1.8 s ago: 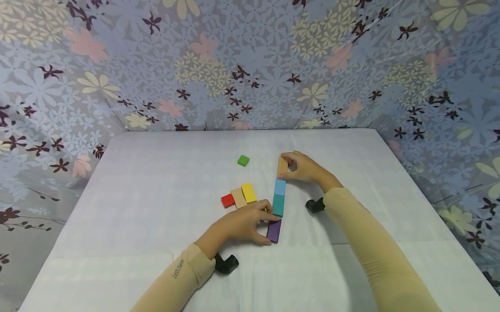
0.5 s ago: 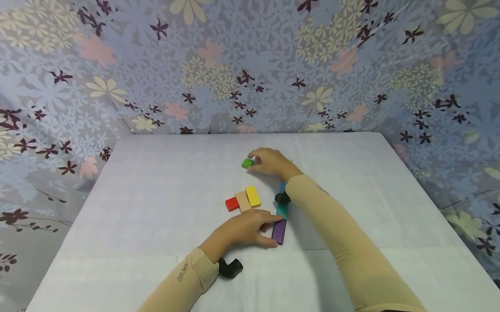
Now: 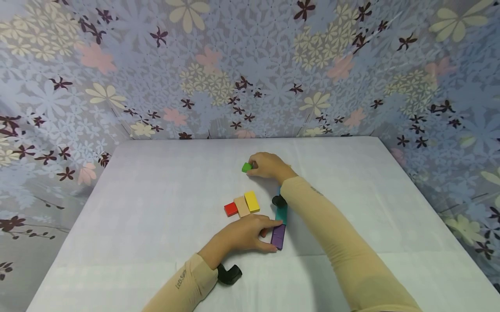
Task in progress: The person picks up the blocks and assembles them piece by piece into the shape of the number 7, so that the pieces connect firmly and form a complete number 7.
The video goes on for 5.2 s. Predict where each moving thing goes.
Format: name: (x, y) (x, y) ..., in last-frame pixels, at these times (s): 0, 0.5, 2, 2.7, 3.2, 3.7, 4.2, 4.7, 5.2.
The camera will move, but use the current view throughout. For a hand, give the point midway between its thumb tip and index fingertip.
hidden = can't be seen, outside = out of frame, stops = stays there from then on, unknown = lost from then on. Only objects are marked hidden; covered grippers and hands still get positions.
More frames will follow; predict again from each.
green square block: (247, 167) (256, 165) (287, 160) stops
yellow rectangular block: (252, 202) (252, 202) (252, 202) (252, 202) (252, 202) (252, 202) (252, 203) (254, 196) (258, 185)
right hand: (254, 170) (263, 166) (295, 161) (295, 160) (268, 175) (259, 190) (257, 200) (259, 197) (263, 186)

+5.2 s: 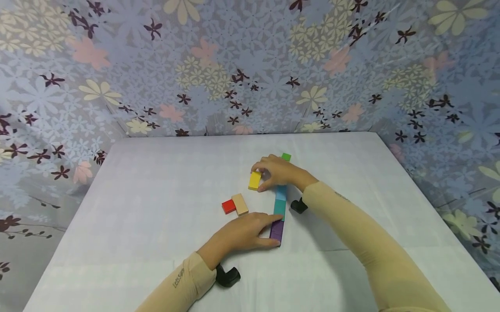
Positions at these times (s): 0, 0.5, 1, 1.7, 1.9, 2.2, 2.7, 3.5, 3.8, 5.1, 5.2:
yellow rectangular block: (255, 180) (256, 181) (266, 159) (271, 155) stops
left hand: (287, 228) (288, 225) (288, 224) (286, 223) (286, 223) (286, 223) (286, 223) (264, 211) (248, 202) stops
right hand: (260, 182) (263, 180) (274, 160) (280, 156) (280, 155) (282, 153) (284, 156) (285, 164) stops

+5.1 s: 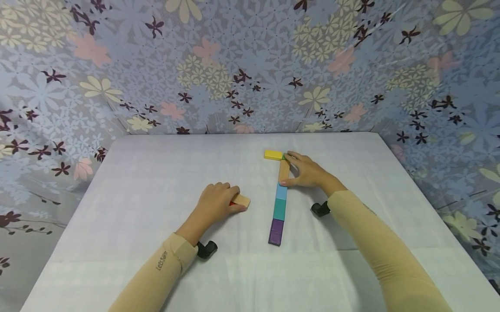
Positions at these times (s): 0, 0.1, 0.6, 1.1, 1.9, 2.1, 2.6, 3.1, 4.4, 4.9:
plain wooden rectangular block: (241, 200) (241, 199) (240, 197) (242, 191) (243, 195) (242, 195) (246, 175) (252, 158) (259, 156) (258, 155)
left hand: (248, 201) (247, 200) (246, 196) (245, 191) (254, 194) (253, 194) (254, 173) (259, 157) (262, 156) (245, 178)

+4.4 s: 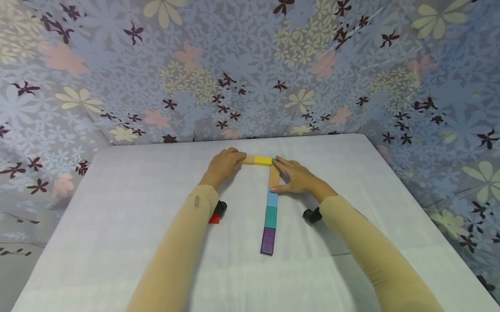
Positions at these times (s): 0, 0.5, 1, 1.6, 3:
red square block: (214, 218) (214, 218) (213, 216) (213, 196) (229, 160)
left hand: (250, 160) (232, 183) (223, 217) (220, 197) (237, 161)

